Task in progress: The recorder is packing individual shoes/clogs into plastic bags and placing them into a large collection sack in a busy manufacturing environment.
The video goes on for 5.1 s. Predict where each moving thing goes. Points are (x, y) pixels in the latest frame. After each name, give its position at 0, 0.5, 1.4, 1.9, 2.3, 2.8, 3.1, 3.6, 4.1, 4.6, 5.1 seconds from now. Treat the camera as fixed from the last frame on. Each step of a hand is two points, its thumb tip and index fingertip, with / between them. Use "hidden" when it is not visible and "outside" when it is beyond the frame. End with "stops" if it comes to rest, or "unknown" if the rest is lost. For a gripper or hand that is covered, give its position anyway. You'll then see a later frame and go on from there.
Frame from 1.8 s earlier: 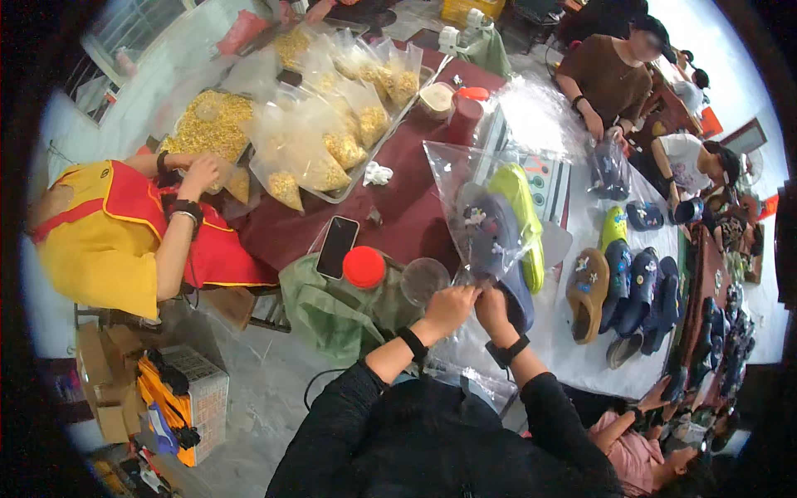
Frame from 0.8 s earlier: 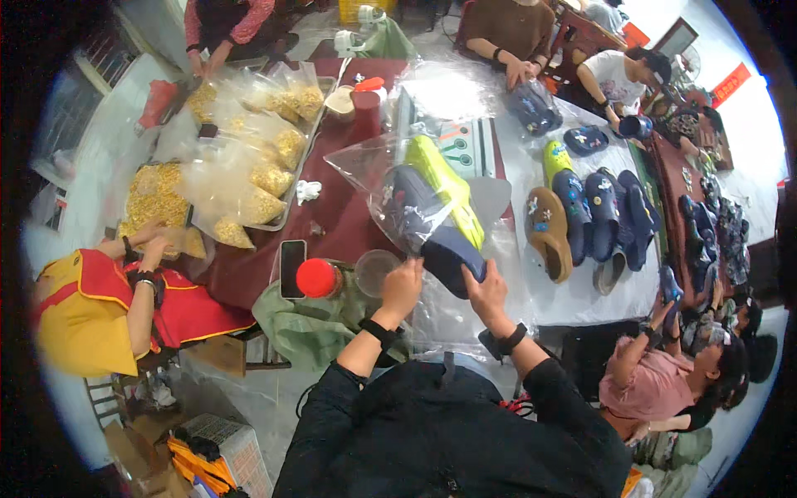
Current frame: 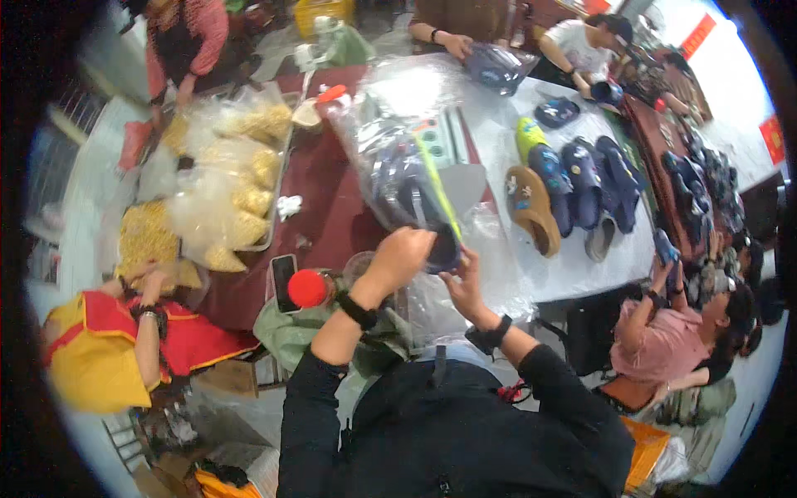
navy clog with charms: (411, 199) (446, 282) (390, 395) (366, 447) (299, 419) (297, 425) hidden hidden hidden hidden hidden
lime green clog: (437, 189) (440, 242) (443, 368) (344, 386) (315, 381) (318, 391) (329, 372) hidden hidden hidden hidden
clear plastic bag: (392, 174) (389, 291) (434, 379) (359, 417) (314, 388) (314, 400) (325, 377) hidden hidden hidden hidden
green woven sack: (311, 349) (311, 349) (332, 340) (315, 345) (310, 344) (325, 338) (324, 344) (332, 334) (323, 335) stops
brown clog with charms: (532, 208) (532, 208) (532, 208) (532, 208) (532, 208) (532, 208) (532, 208) (532, 208) (527, 203) (439, 186) (433, 189)
left hand: (431, 245)/(428, 241) (426, 286)/(430, 317) (344, 357)/(343, 330) (337, 395)/(341, 387) (345, 420)/(335, 396) (321, 430)/(324, 418) (322, 426)/(334, 419) (351, 385)/(357, 368) (443, 331)/(460, 314) stops
right hand: (438, 272)/(461, 243) (492, 294)/(472, 290) (528, 371)/(508, 371) (413, 339)/(396, 348) (348, 356)/(334, 364) (340, 366)/(333, 368) (348, 349)/(344, 346) (504, 307)/(513, 294) (538, 241)/(552, 224) (467, 219)/(464, 211) (504, 158)/(520, 152)

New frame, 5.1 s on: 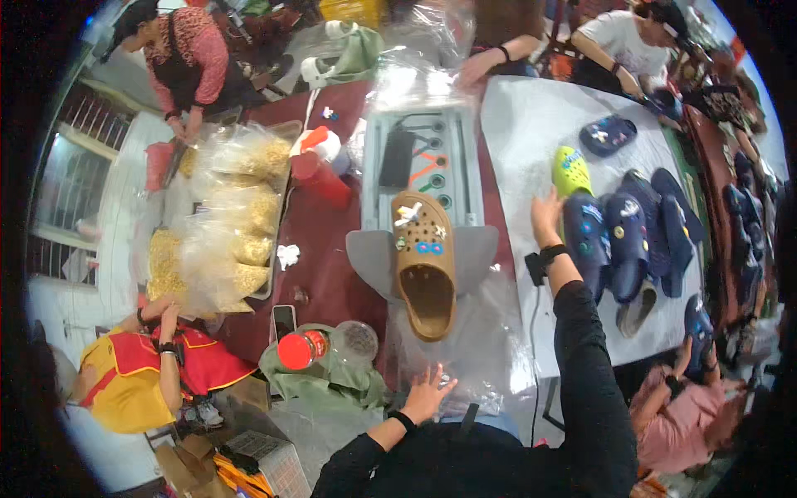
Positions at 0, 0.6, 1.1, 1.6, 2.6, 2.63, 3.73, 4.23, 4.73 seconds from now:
brown clog with charms: (425, 264) (425, 264) (425, 264) (425, 264) (459, 312) (461, 328) (448, 460) (458, 443) (458, 429)
lime green clog with blue charm: (572, 172) (493, 164) (351, 277) (371, 270) stops
clear plastic bag: hidden hidden hidden (414, 414) (414, 414) (414, 414) (414, 414) (435, 403) (432, 405)
left hand: (438, 393)/(456, 380) (438, 393)/(456, 377) (427, 395)/(434, 382) (422, 389)/(436, 377) (434, 377)/(437, 363) (433, 376)/(436, 364) (414, 364)/(421, 355) (415, 370)/(429, 360) (421, 365)/(435, 351)
right hand: (530, 196)/(551, 186) (510, 182)/(504, 162) (338, 303)/(341, 273) (438, 375)/(438, 359) (454, 359)/(468, 340) (464, 375)/(478, 352) (480, 496)/(490, 469) (486, 473)/(488, 452) (478, 463)/(482, 441)

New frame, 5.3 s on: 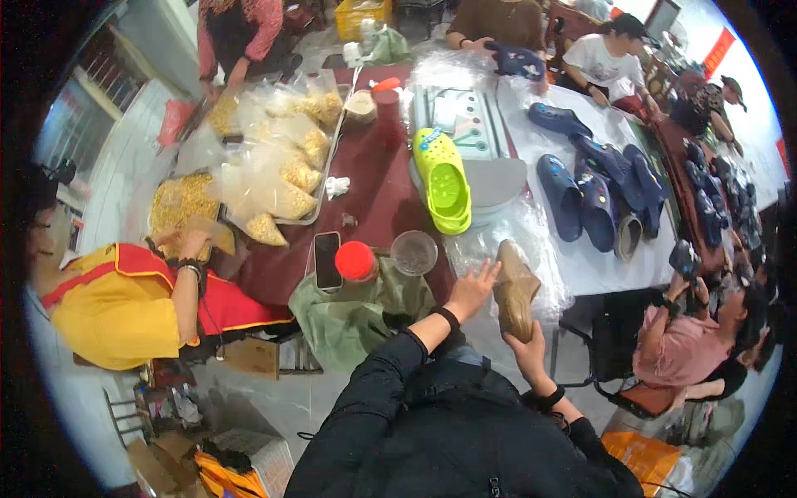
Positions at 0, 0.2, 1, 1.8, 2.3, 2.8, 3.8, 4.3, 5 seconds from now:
brown clog with charms: (516, 290) (509, 279) (494, 284) (489, 268) (496, 276) (497, 267) (506, 256) (502, 249) (502, 249)
lime green clog with blue charm: (442, 179) (442, 179) (442, 179) (442, 179) (442, 179) (442, 179) (442, 179) (442, 179) (479, 225)
clear plastic bag: (504, 259) (497, 257) (488, 254) (486, 248) (489, 256) (485, 257) (495, 261) (488, 259) (481, 274)
left hand: (482, 284)/(497, 262) (487, 286)/(498, 264) (515, 267)/(522, 244) (516, 270)/(522, 257) (518, 287)/(529, 272) (509, 294)/(513, 270) (480, 313)/(476, 316) (479, 315)/(478, 317) (474, 308)/(471, 310)
right hand: (507, 334)/(520, 325) (505, 329)/(518, 321) (501, 335)/(507, 321) (502, 321)/(506, 306) (508, 335)/(516, 323) (507, 320)/(513, 311) (504, 310)/(518, 301) (504, 303)/(516, 302) (526, 260)/(514, 253)

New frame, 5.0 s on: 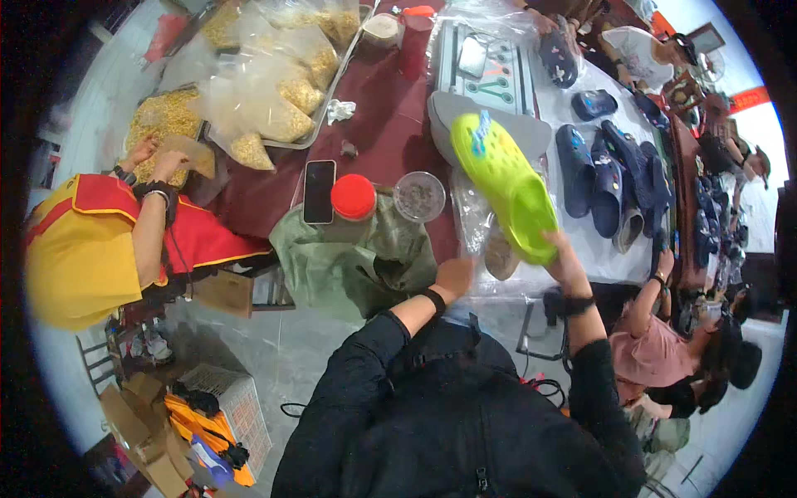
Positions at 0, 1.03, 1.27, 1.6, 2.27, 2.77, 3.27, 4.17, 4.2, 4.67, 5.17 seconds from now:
brown clog with charms: (502, 247) (502, 247) (502, 247) (502, 247) (502, 247) (502, 247) (502, 247) (502, 247) (502, 247) (559, 272) (511, 313)
lime green clog with blue charm: (504, 187) (526, 308) (522, 298) (521, 316) (519, 296) (521, 275) (502, 240) (502, 246) (502, 246) (518, 245) (493, 311)
clear plastic bag: (496, 239) (509, 229) (507, 228) (506, 230) (508, 227) (511, 229) (507, 234) (505, 240) (504, 240) (520, 248) (534, 310)
left hand: (472, 268)/(468, 270) (487, 267)/(481, 264) (496, 269)/(489, 267) (496, 264)/(485, 262) (508, 263)/(491, 263) (512, 272)/(496, 271) (494, 276)/(483, 275) (491, 272)/(480, 271) (492, 271)/(481, 271) (501, 248)/(493, 260) (449, 318)/(453, 300)
right hand: (543, 235)/(530, 223) (540, 352)/(555, 323) (528, 340)/(551, 319) (535, 356)/(551, 329) (533, 339)/(550, 316) (537, 309)/(549, 299) (508, 278)/(526, 259) (533, 265)/(533, 268) (530, 267)/(529, 270) (574, 270)/(568, 278) (630, 281)/(629, 266)

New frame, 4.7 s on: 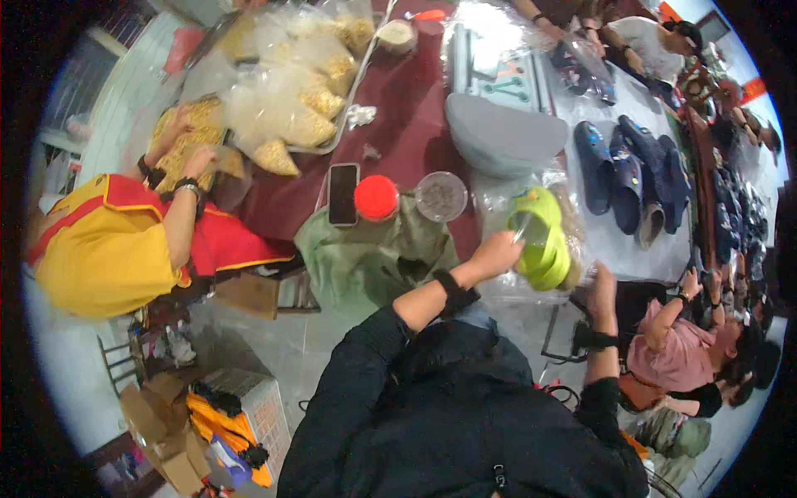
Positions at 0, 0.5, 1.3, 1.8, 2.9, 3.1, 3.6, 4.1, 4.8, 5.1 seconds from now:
green woven sack: (377, 258) (377, 258) (373, 258) (355, 278) (387, 273) (397, 267) (412, 258) (406, 259) (398, 261) (398, 261)
brown clog with charms: (570, 243) (543, 289) (288, 345) (268, 326) (417, 309) hidden hidden hidden hidden hidden
lime green clog with blue charm: (540, 239) (515, 303) (288, 374) (338, 313) (386, 277) hidden hidden hidden hidden hidden
clear plastic bag: (543, 243) (556, 303) (349, 364) (370, 312) (397, 288) hidden hidden hidden hidden hidden
navy clog with blue charm: (594, 167) (594, 167) (594, 167) (594, 167) (594, 167) (594, 167) (594, 167) (593, 164) (602, 261) (571, 321)
left hand: (523, 242)/(516, 254) (472, 310)/(476, 293) (377, 345)/(382, 338) (368, 366)/(381, 353) (369, 328)/(371, 326) (359, 301)/(355, 299) (388, 285)/(386, 277) (391, 314)/(383, 313) (509, 285)/(521, 272) (516, 284)/(518, 255)
right hand: (597, 265)/(591, 274) (651, 270)/(650, 255) (439, 317)/(440, 345) (395, 306)/(398, 319) (423, 312)/(439, 310) (440, 288)/(443, 283) (577, 228)/(580, 226) (577, 182)/(585, 184) (605, 285)/(603, 279) (580, 342)/(576, 335)

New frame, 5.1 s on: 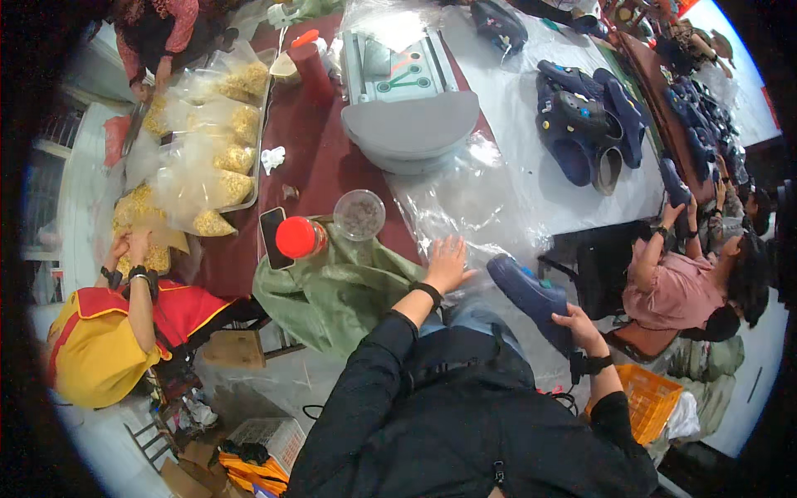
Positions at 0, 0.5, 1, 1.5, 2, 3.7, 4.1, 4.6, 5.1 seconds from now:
navy clog with blue charm: (533, 299) (513, 304) (511, 294) (488, 228) (482, 227) (496, 215) (511, 225) (559, 152) (471, 172)
clear plastic bag: (467, 214) (471, 211) (467, 214) (464, 214) (466, 212) (479, 221) (496, 226) (527, 167) (459, 159)
left hand: (471, 273)/(465, 243) (460, 257)/(477, 233) (469, 258)/(484, 232) (473, 256)/(493, 236) (456, 265)/(441, 242) (450, 229)/(450, 250) (467, 216)/(463, 239) (536, 161)/(525, 185) (569, 169)/(555, 175)
right hand: (553, 315)/(548, 308) (532, 322)/(527, 313) (523, 301)/(519, 296) (503, 241)/(500, 238) (508, 233)/(503, 231) (525, 217)/(531, 203) (570, 193)/(559, 180) (572, 160)/(575, 138) (566, 167)/(564, 128)

